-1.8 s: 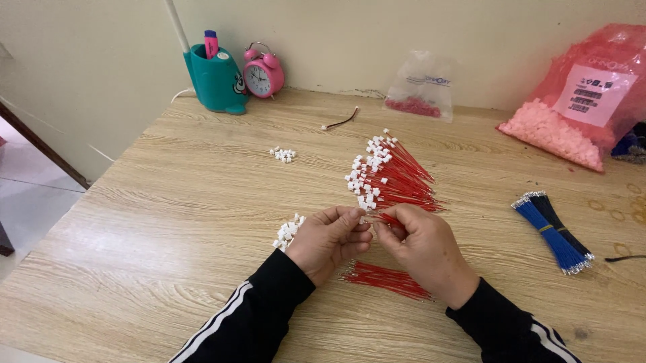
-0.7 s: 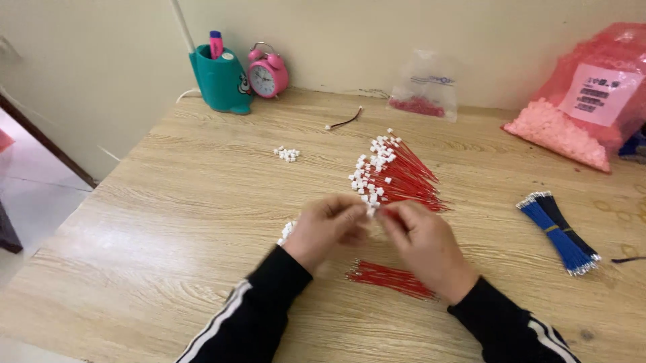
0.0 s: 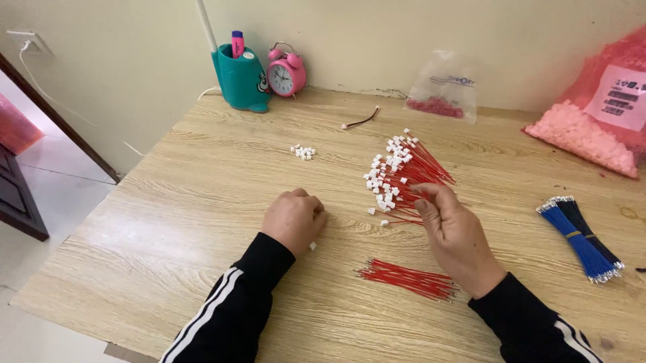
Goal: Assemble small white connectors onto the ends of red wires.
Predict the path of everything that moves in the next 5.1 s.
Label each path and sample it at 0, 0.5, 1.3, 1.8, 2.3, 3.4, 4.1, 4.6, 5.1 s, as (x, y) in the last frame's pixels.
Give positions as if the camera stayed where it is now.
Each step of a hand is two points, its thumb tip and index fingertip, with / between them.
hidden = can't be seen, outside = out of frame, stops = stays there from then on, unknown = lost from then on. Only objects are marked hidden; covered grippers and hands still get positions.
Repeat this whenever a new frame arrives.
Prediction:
small bunch of red wires: (424, 196) (410, 212) (413, 214) (412, 215) (411, 216) (406, 220) (411, 210) (391, 227) (393, 218)
small white connector: hidden (372, 210) (381, 216) (377, 214) (381, 219) (387, 220) (390, 215) (384, 220) (384, 220)
left hand: (323, 218)/(318, 213) (367, 218)/(368, 206) (376, 217)/(381, 211) (373, 218)/(377, 210) (378, 221)/(382, 212) (381, 220)/(386, 212) (384, 214)/(389, 207) (333, 205)/(337, 186) (336, 224)/(337, 216)
right hand: (422, 202)/(414, 194) (397, 214)/(393, 221) (400, 219)/(394, 217) (401, 222)/(395, 223) (400, 226)/(400, 228) (395, 224)/(398, 224) (404, 209)/(402, 215) (394, 230)/(389, 225) (390, 221)/(386, 220)

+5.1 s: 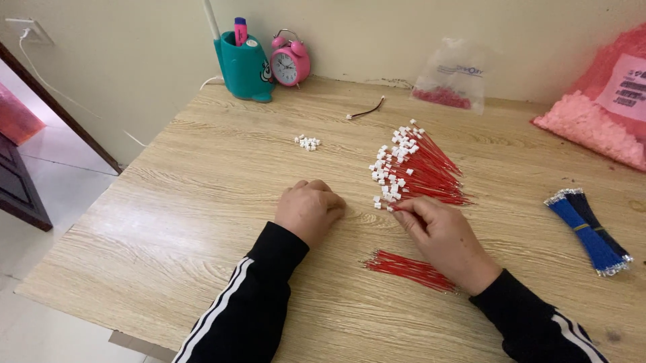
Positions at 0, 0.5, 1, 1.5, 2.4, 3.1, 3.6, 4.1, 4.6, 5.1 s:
small bunch of red wires: (400, 209) (401, 208) (399, 212) (397, 209) (408, 205) (411, 206) (415, 206) (411, 208) stops
left hand: (341, 215)/(342, 207) (389, 213)/(390, 204) (386, 208)/(387, 205) (389, 213)/(390, 211) (386, 208)/(388, 205) (383, 206)/(388, 207) (374, 201)/(383, 204) (376, 202)/(385, 205) stops
right hand: (397, 211)/(392, 211) (396, 212)/(391, 218) (398, 212)/(390, 217) (398, 213)/(392, 218) (399, 213)/(395, 212) (401, 213)/(397, 211) (401, 216)/(398, 213) (402, 216)/(396, 218) (401, 219)/(399, 221) (402, 218)/(402, 221)

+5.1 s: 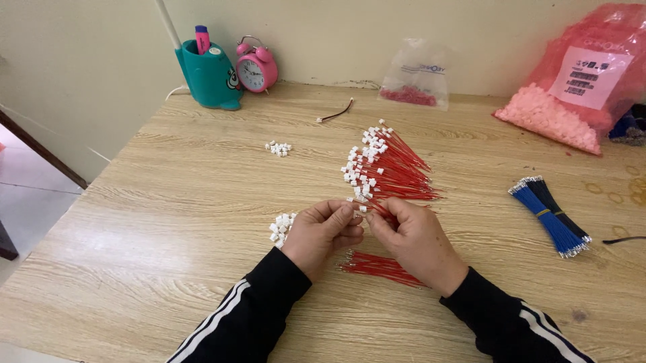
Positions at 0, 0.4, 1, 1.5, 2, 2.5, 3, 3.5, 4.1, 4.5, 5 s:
small bunch of red wires: (380, 209) (381, 209) (378, 210) (373, 211) (408, 175) (371, 205) (373, 207) (373, 206) (377, 205) (375, 207) (373, 211)
left hand: (350, 207)/(357, 207) (350, 207)/(357, 207) (354, 208)/(359, 208) (355, 207)/(361, 210) (354, 204)/(353, 197) (310, 239)/(297, 211) (312, 227)/(310, 215) (352, 211)/(355, 209) (356, 213)/(360, 210) (345, 212)/(352, 200) (350, 217)/(352, 206)
right hand: (372, 218)/(373, 221) (371, 217)/(374, 220) (368, 216)/(368, 220) (364, 216)/(364, 219) (406, 177)/(395, 181) (369, 212)/(365, 216) (372, 208)/(369, 209) (368, 218)/(364, 216) (369, 217)/(369, 217) (369, 210)/(364, 215) (365, 218)/(364, 221)

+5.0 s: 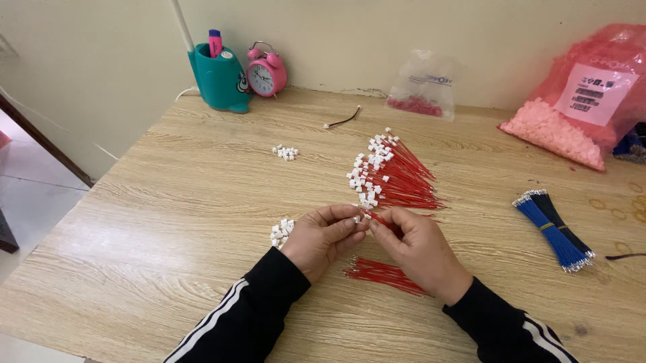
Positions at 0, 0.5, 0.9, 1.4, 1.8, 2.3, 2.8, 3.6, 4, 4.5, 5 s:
small bunch of red wires: (378, 218) (379, 217) (382, 217) (381, 217) (382, 219) (382, 219) (399, 193) (379, 212) (379, 218) stops
left hand: (355, 223)/(358, 212) (356, 223)/(358, 213) (356, 224)/(358, 214) (357, 225)/(359, 213) (359, 226)/(362, 216) (363, 224)/(364, 213) (340, 208)/(348, 192) (308, 221)/(312, 209) (334, 234)/(331, 225) (338, 234)/(336, 227) (367, 225)/(370, 216)
right hand: (371, 225)/(369, 227) (377, 225)/(373, 228) (377, 222)/(373, 229) (376, 225)/(375, 231) (375, 223)/(379, 230) (374, 220)/(371, 227) (398, 200)/(392, 199) (384, 214)/(376, 214) (375, 220)/(371, 219) stops

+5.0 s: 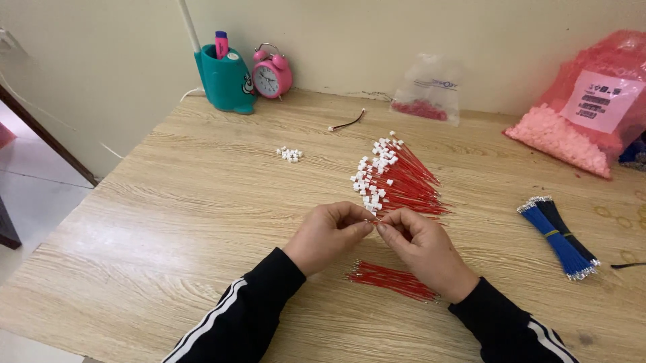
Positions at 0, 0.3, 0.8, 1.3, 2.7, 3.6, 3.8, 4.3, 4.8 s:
small bunch of red wires: (382, 221) (379, 220) (380, 218) (384, 214) (392, 215) (390, 208) (410, 192) (384, 216) (376, 224)
left hand: (370, 228)/(373, 220) (368, 225)/(371, 219) (369, 228)/(370, 221) (368, 224)/(367, 221) (361, 222)/(367, 215) (359, 211)/(362, 199) (330, 208)/(331, 194) (340, 232)/(336, 226) (366, 227)/(368, 218)
right hand: (380, 225)/(376, 226) (377, 224)/(372, 226) (380, 221)/(374, 225) (384, 217)/(379, 219) (384, 224)/(380, 227) (394, 210)/(386, 212) (410, 199)/(403, 198) (384, 216)/(380, 223) (375, 225)/(370, 232)

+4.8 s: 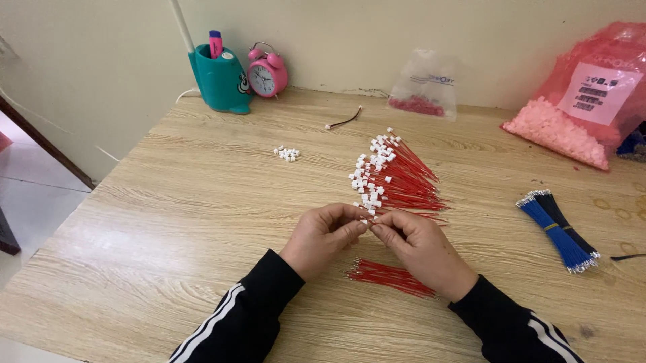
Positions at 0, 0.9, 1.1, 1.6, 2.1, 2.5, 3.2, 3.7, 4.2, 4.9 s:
small bunch of red wires: (376, 222) (379, 217) (379, 216) (379, 218) (378, 217) (380, 217) (393, 202) (392, 206) (376, 220) (374, 224)
left hand: (365, 225)/(368, 215) (354, 221)/(366, 210) (358, 224)/(366, 210) (360, 223)/(364, 213) (361, 225)/(364, 215) (363, 225)/(366, 216) (333, 209)/(338, 193) (334, 233)/(332, 225) (341, 235)/(339, 229) (355, 219)/(360, 211)
right hand: (375, 222)/(370, 230) (381, 220)/(375, 221) (379, 219)/(372, 223) (380, 224)/(378, 228) (381, 225)/(380, 230) (380, 226)/(380, 230) (399, 204)/(388, 199) (394, 211)/(395, 210) (379, 222)/(375, 223) (377, 228)/(370, 228)

